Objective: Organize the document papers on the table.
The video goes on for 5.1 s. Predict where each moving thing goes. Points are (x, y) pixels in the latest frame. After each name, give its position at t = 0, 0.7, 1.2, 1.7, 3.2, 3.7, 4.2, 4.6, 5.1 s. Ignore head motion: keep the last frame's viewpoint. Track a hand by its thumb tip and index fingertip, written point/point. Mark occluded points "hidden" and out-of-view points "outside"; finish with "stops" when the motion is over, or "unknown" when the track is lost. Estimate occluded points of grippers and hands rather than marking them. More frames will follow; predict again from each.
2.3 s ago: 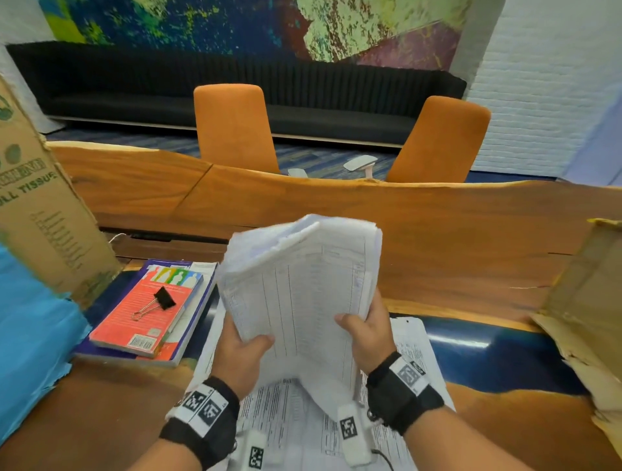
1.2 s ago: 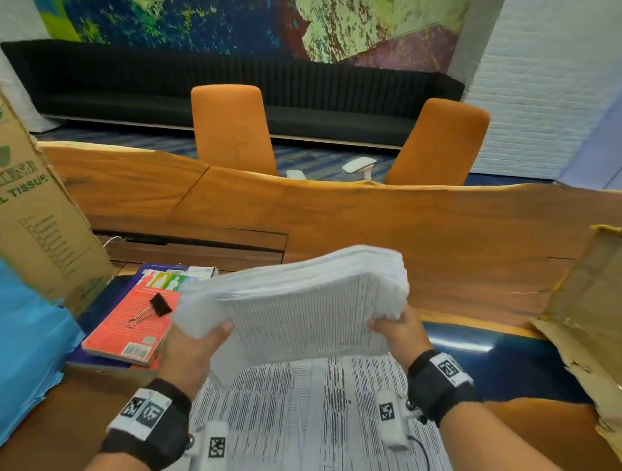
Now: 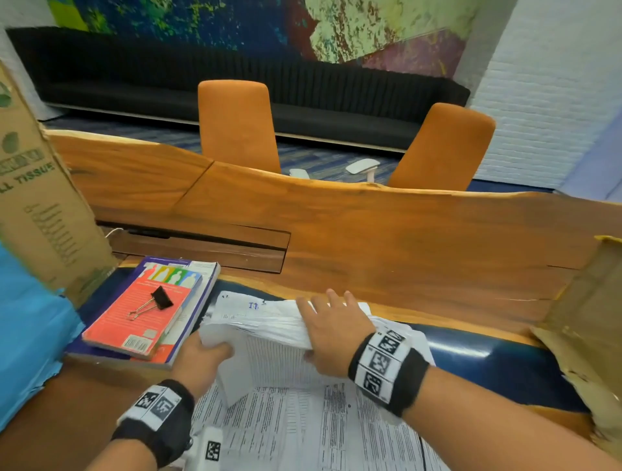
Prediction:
thick stack of printed papers: (272, 345) (300, 294) (309, 303) (287, 336) (219, 386) (189, 394) (161, 403) (164, 411) (165, 330)
printed sheets marked ADMIN: (326, 427) (326, 427) (326, 427) (326, 427) (365, 383) (250, 362) (250, 364) (263, 351) (270, 332)
left hand: (228, 351)/(233, 336) (271, 295)/(267, 280) (260, 293)/(257, 268) (252, 333)/(249, 310) (191, 410)/(190, 401) unknown
right hand: (299, 357)/(302, 304) (331, 306)/(333, 297) (356, 303)/(360, 285) (336, 316)/(334, 298) (375, 349)/(370, 350) (272, 315)/(270, 313) (290, 314)/(283, 321) (315, 289)/(313, 289) (377, 264)/(379, 267)

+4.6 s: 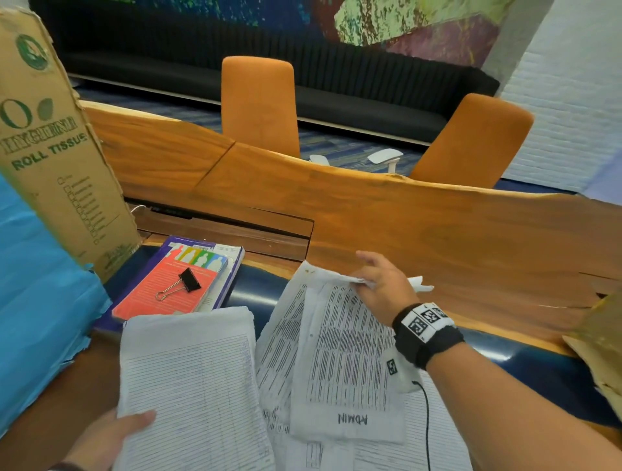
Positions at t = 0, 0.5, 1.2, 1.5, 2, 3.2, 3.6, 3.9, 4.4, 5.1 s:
thick stack of printed papers: (192, 393) (200, 315) (267, 293) (270, 288) (230, 345) (173, 345) (165, 340) (168, 334) (275, 338) (349, 413)
printed sheets marked ADMIN: (340, 354) (472, 361) (470, 389) (378, 338) (259, 345) (199, 343) (191, 336) (191, 333) (295, 338) hidden
printed sheets marked HR: (398, 449) (398, 449) (398, 449) (398, 449) (398, 449) (340, 383) (329, 368) (335, 375) (406, 376) (363, 414)
left hand: (160, 421)/(155, 411) (168, 312)/(168, 304) (286, 298)/(293, 292) (289, 350)/(285, 322) (207, 358)/(199, 344) (149, 370)/(140, 354) (143, 369)/(128, 359) (143, 358)/(128, 349) (257, 359)/(260, 342) (264, 363)/(264, 381)
right hand: (352, 283)/(349, 283) (440, 264)/(446, 267) (364, 259)/(386, 251) (356, 261)/(381, 257) (384, 305)/(390, 290) (353, 351)/(343, 350) (357, 314)/(351, 311) (366, 327)/(354, 331) (413, 305)/(412, 318) (424, 366)/(425, 371)

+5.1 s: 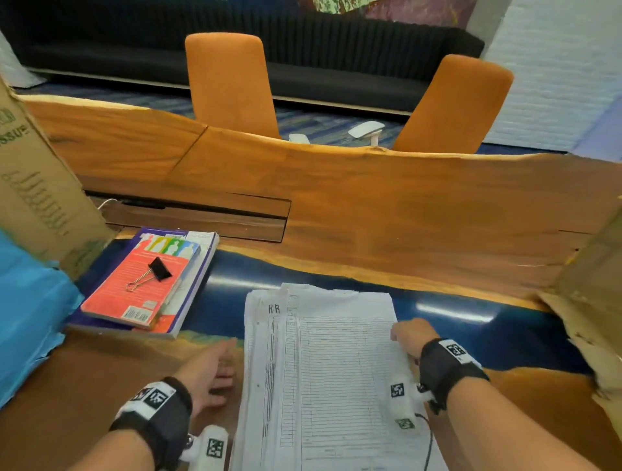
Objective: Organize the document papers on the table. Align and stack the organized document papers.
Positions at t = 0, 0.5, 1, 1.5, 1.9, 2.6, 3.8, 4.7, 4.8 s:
thick stack of printed papers: (326, 384) (317, 380) (306, 385) (318, 376) (325, 299) (308, 314) (327, 255) (321, 278) (318, 273)
left hand: (237, 344)/(239, 361) (292, 351)/(287, 356) (234, 359)/(233, 357) (261, 383)/(261, 384) (269, 318)/(258, 304) (255, 325)/(254, 305) (305, 272)/(291, 247) (284, 251)/(265, 228) (283, 246)/(267, 223)
right hand: (397, 333)/(398, 338) (365, 358)/(363, 361) (350, 323)/(350, 300) (380, 347)/(388, 354) (407, 314)/(411, 302) (329, 327)/(341, 258) (361, 270)/(378, 258) (367, 260)/(378, 239) (366, 249)/(371, 229)

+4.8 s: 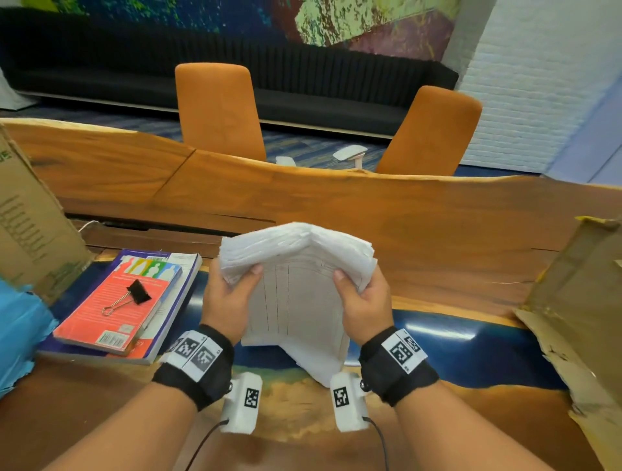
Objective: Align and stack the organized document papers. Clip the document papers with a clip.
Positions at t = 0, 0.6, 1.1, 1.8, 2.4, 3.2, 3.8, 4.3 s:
thick stack of printed papers: (297, 293) (298, 325) (302, 395) (300, 406) stops
black binder clip: (137, 292) (137, 292) (137, 292) (137, 292) (143, 301) (275, 340) (296, 341) (291, 343)
left hand: (258, 267)/(244, 245) (238, 263)/(246, 255) (255, 341)/(257, 352) (198, 305)/(188, 294) (147, 307)/(136, 294) (283, 313)/(270, 329) (300, 321)/(305, 340) (290, 317)/(302, 337)
right hand: (338, 270)/(343, 250) (342, 276)/(346, 254) (333, 344)/(337, 339) (267, 365)/(273, 333) (293, 347)/(287, 342) (289, 344)/(291, 337) (312, 316)/(305, 316) (312, 311)/(317, 316)

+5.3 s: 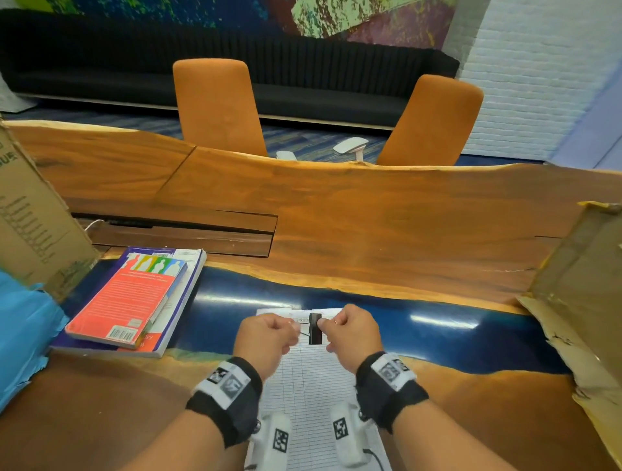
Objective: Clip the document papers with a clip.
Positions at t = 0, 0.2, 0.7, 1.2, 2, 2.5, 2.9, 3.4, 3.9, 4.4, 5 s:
thick stack of printed papers: (311, 396) (311, 396) (311, 396) (302, 390) (319, 400) (318, 399) (316, 402) (320, 409) (317, 413) (317, 412) (316, 406)
black binder clip: (314, 328) (309, 328) (313, 352) (323, 353) (316, 314) (317, 318) (315, 318) (325, 331) (324, 336) (330, 338) (320, 333)
left hand: (296, 326)/(298, 332) (301, 334)/(308, 342) (296, 323)/(300, 294) (296, 322)/(289, 318) (302, 310)/(298, 321) (301, 313)/(298, 313) (299, 316)/(300, 305) (305, 330)/(314, 317) (313, 331)/(309, 327) (311, 340)/(300, 336) (282, 334)/(273, 324)
right hand: (324, 318)/(336, 328) (304, 330)/(315, 327) (312, 336)/(319, 351) (327, 340)/(328, 352) (320, 315)/(325, 313) (315, 312)/(324, 309) (325, 328)/(309, 279) (338, 339)/(337, 336) (315, 333)/(329, 340) (332, 353)/(339, 340) (346, 340)/(348, 322)

